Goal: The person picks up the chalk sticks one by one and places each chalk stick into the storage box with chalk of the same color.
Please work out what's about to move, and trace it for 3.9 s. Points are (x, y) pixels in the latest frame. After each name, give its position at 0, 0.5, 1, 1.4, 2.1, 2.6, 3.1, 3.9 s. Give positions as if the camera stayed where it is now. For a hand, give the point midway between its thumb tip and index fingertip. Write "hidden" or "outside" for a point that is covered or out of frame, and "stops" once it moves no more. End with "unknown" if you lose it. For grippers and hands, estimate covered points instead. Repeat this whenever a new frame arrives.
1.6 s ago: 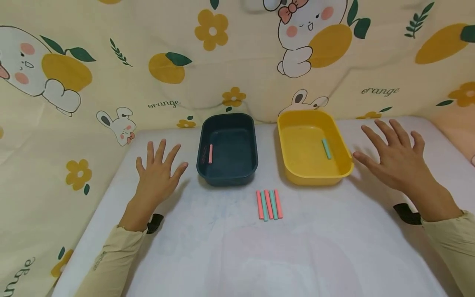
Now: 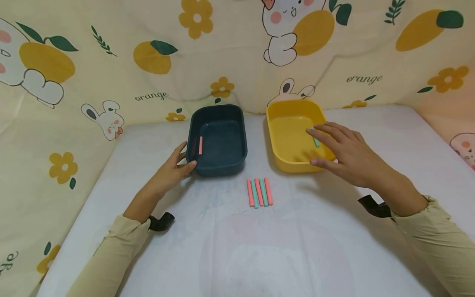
right hand: (313, 147) (304, 156) (295, 165) (286, 173) (278, 194) (275, 194) (273, 194) (271, 192)

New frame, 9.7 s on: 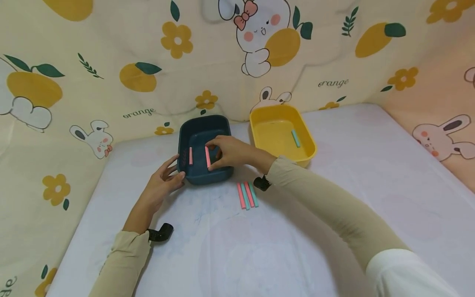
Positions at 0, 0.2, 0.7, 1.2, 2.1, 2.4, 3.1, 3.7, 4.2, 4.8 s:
pink chalk stick: (208, 158) (206, 159) (200, 154) (198, 154) (197, 153) stops
right hand: (212, 158) (210, 159) (203, 154) (202, 154) (199, 153) (197, 155) (197, 155) (197, 155) (197, 155) (196, 150)

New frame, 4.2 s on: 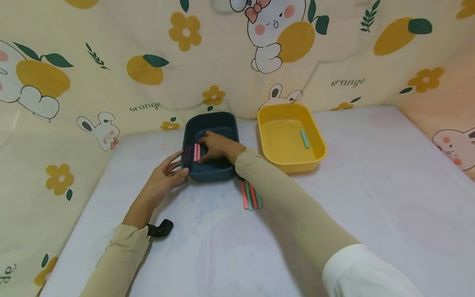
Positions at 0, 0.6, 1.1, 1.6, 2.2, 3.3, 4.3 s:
right hand: (202, 152) (202, 147) (211, 155) (228, 172) (247, 190) (257, 196) (253, 191)

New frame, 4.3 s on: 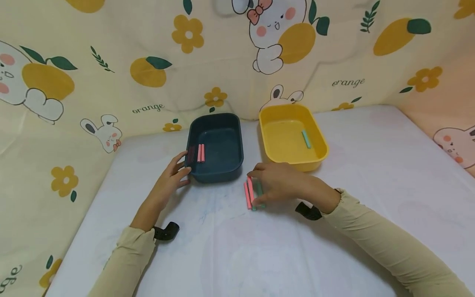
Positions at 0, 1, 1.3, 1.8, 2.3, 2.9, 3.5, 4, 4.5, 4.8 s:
pink chalk stick: (251, 191) (243, 184) (232, 179) (219, 171) (216, 164) (212, 161) (209, 156) (208, 156) (206, 154) (207, 152)
right hand: (256, 191) (246, 184) (236, 180) (223, 172) (220, 164) (216, 162) (213, 156) (212, 156) stops

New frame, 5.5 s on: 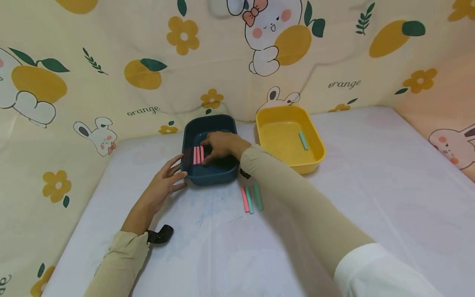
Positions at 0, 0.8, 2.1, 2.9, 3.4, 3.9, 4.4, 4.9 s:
right hand: (206, 153) (206, 155) (202, 143) (203, 132) (218, 145) (242, 196) (247, 199) (248, 200)

